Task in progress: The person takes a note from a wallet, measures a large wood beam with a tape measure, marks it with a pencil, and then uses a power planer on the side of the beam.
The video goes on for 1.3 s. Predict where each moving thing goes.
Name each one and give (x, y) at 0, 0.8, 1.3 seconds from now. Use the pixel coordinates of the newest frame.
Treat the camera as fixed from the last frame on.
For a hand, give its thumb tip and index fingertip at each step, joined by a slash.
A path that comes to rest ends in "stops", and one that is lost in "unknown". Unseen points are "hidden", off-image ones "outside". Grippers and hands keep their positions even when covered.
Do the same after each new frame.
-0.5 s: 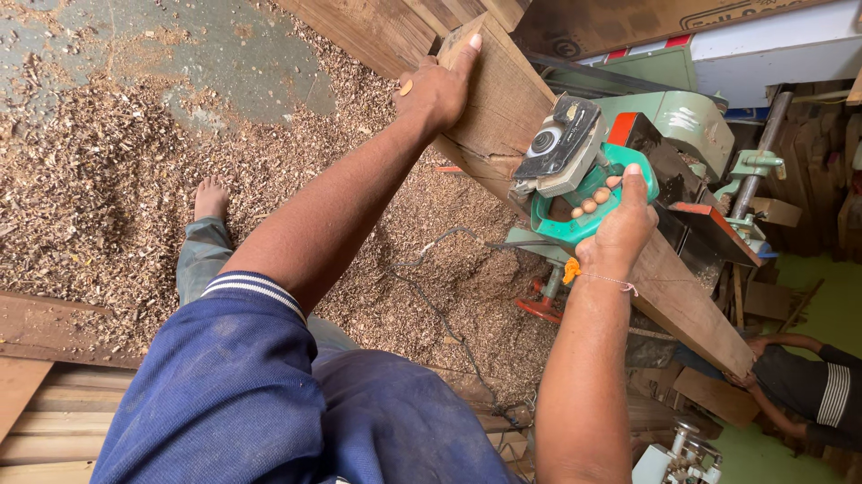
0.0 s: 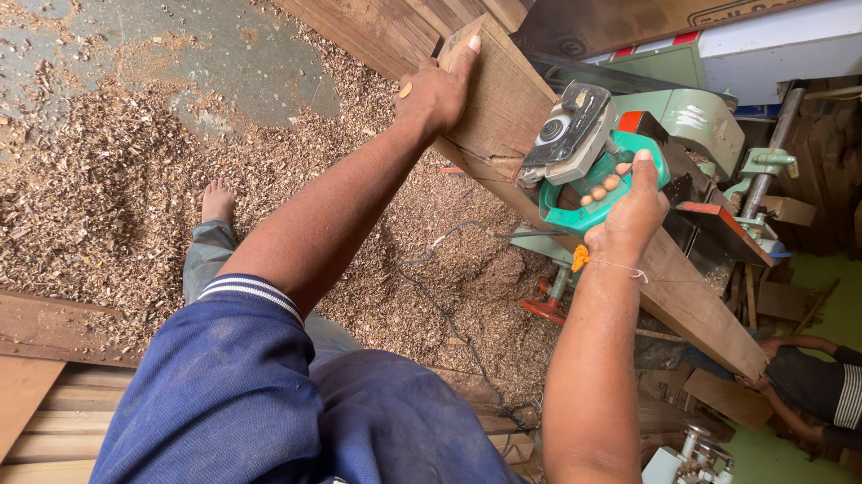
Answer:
green handheld power saw: (590, 156) (604, 130) (614, 118)
right hand: (648, 152)/(626, 169) (665, 124)/(641, 142) (674, 106)/(646, 122)

